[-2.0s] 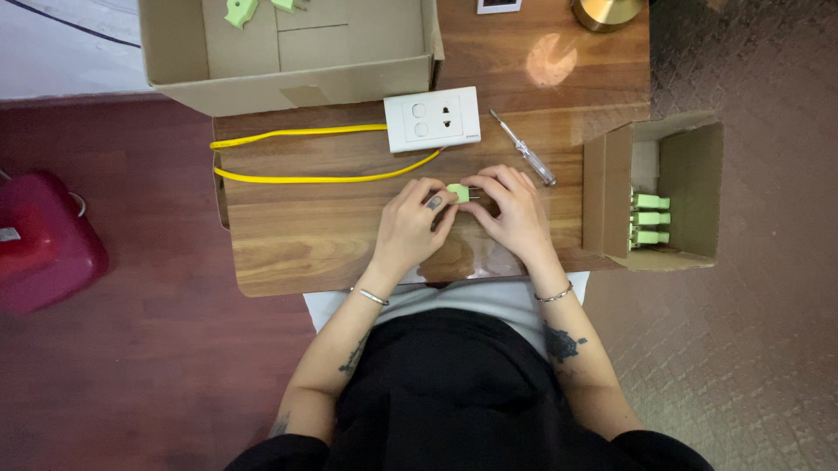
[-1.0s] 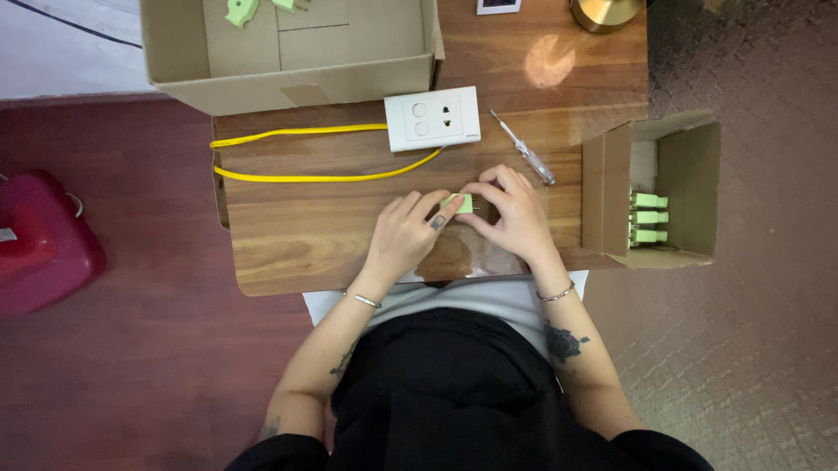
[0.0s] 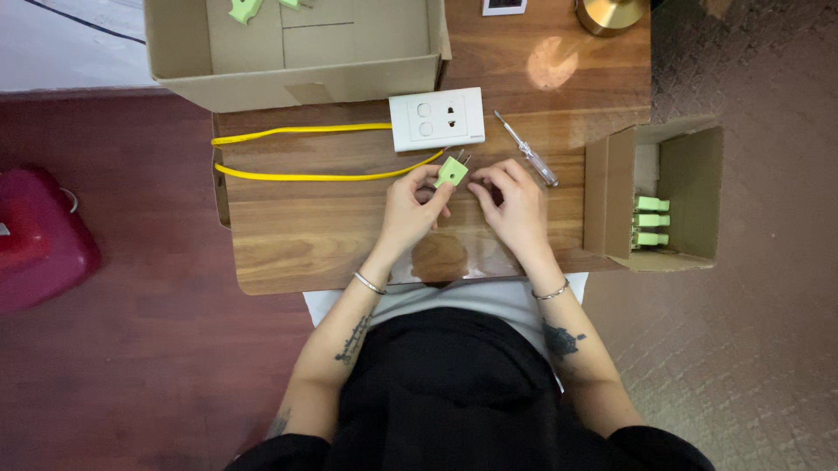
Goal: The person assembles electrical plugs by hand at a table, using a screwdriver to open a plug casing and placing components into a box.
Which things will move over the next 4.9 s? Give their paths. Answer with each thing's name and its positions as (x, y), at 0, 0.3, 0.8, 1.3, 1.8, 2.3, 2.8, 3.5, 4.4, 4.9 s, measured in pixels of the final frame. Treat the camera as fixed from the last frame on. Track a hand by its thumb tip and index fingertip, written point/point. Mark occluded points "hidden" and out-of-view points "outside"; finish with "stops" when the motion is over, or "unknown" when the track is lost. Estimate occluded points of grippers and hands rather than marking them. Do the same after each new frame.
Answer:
clear-handled screwdriver: (526, 149) (526, 149) (526, 149) (526, 149) (526, 149) (525, 150) (533, 163) (497, 201) (492, 196) (491, 198)
right hand: (472, 186)/(474, 179) (475, 180)/(475, 180) (467, 178)/(466, 181) (464, 180)/(463, 180) (474, 176)/(476, 170) (529, 169)/(542, 161) (538, 180)/(543, 172) (499, 207)/(515, 204) (493, 202)/(506, 199) (493, 204)/(505, 202)

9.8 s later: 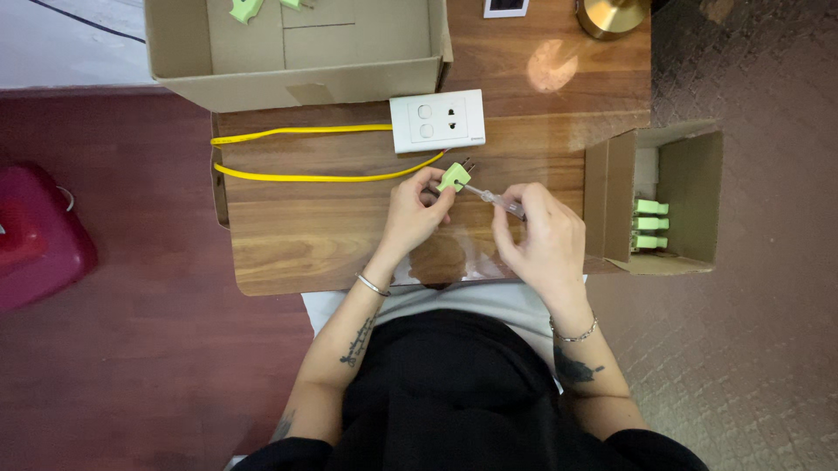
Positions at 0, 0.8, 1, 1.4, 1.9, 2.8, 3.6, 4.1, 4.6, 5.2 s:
right hand: (499, 209)/(506, 203) (496, 207)/(500, 204) (486, 203)/(502, 208) (502, 212)/(505, 201) (495, 206)/(503, 207) (488, 206)/(500, 207) (499, 212)/(503, 207) (489, 206)/(503, 212) (495, 211)/(499, 205) (483, 201)/(501, 209)

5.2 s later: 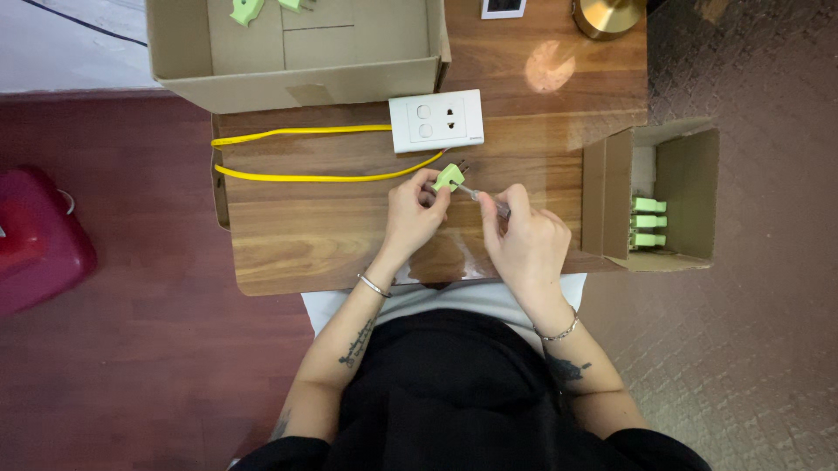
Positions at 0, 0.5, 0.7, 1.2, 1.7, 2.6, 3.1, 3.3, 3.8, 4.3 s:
light green electrical plug: (449, 178) (451, 178) (451, 178) (452, 178) (449, 178) (448, 170) (447, 175) (437, 173) (498, 153) hidden
clear-handled screwdriver: (482, 199) (490, 200) (490, 200) (488, 198) (483, 198) (509, 195) (514, 148) (496, 146) (498, 129) (498, 129)
left hand: (444, 191)/(446, 181) (447, 191)/(449, 180) (446, 191)/(450, 180) (447, 191)/(449, 180) (443, 191)/(446, 181) (445, 182)/(445, 170) (447, 182)/(444, 175) (437, 183)/(433, 174) (498, 171)/(492, 150) (566, 129)/(571, 131)
right hand: (482, 200)/(499, 207) (498, 212)/(502, 205) (497, 212)/(502, 205) (493, 211)/(499, 204) (486, 204)/(497, 204) (518, 191)/(521, 195) (515, 164)/(529, 163) (496, 164)/(509, 160) (461, 153)/(466, 145) (435, 142)/(440, 136)

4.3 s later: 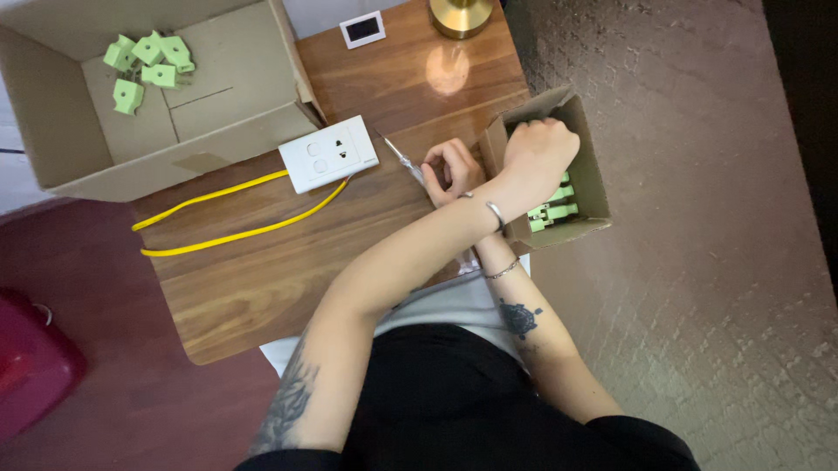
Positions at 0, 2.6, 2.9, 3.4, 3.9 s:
clear-handled screwdriver: (414, 169) (414, 169) (414, 169) (414, 169) (480, 163)
light green electrical plug: (177, 52) hidden (371, 54) (429, 197) (429, 199)
left hand: (553, 148)/(558, 150) (333, 1)/(313, 1) (369, 81)/(379, 31) (432, 217)/(440, 184) (434, 213)/(434, 189)
right hand: (423, 165)/(428, 159) outside/(684, 449) outside (497, 221)/(496, 191) (479, 182)/(494, 171)

